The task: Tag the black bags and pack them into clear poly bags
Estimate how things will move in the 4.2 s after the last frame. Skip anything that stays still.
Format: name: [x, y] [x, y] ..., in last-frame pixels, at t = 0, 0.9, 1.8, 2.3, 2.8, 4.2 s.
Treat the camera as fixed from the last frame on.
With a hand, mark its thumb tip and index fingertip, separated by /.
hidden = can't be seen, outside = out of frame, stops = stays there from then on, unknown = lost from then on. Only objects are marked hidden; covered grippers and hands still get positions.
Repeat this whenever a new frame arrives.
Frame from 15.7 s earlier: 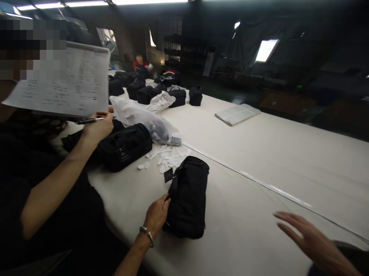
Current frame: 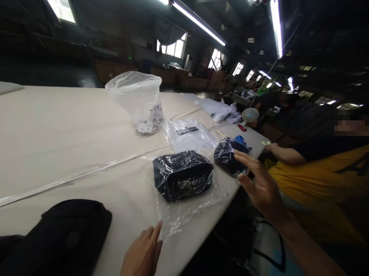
black bag in clear poly bag: [183, 176] [183, 172] [182, 175] [182, 174] [182, 173] [176, 176]
left hand: [161, 227]/[166, 211] [189, 182]/[187, 168] [186, 202]/[188, 186] [186, 199]/[187, 184] [186, 199]/[186, 184] [177, 205]/[181, 204]
right hand: [233, 173]/[230, 155] [195, 183]/[189, 173] [213, 184]/[215, 175] [219, 191]/[218, 188] [231, 187]/[230, 191] [185, 197]/[180, 184]

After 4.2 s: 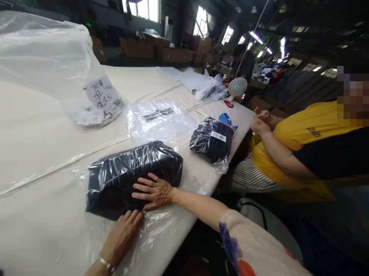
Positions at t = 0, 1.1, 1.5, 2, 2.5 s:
left hand: [134, 222]/[143, 216] [139, 215]/[149, 211] unknown
right hand: [144, 209]/[134, 193] [152, 214]/[156, 208] unknown

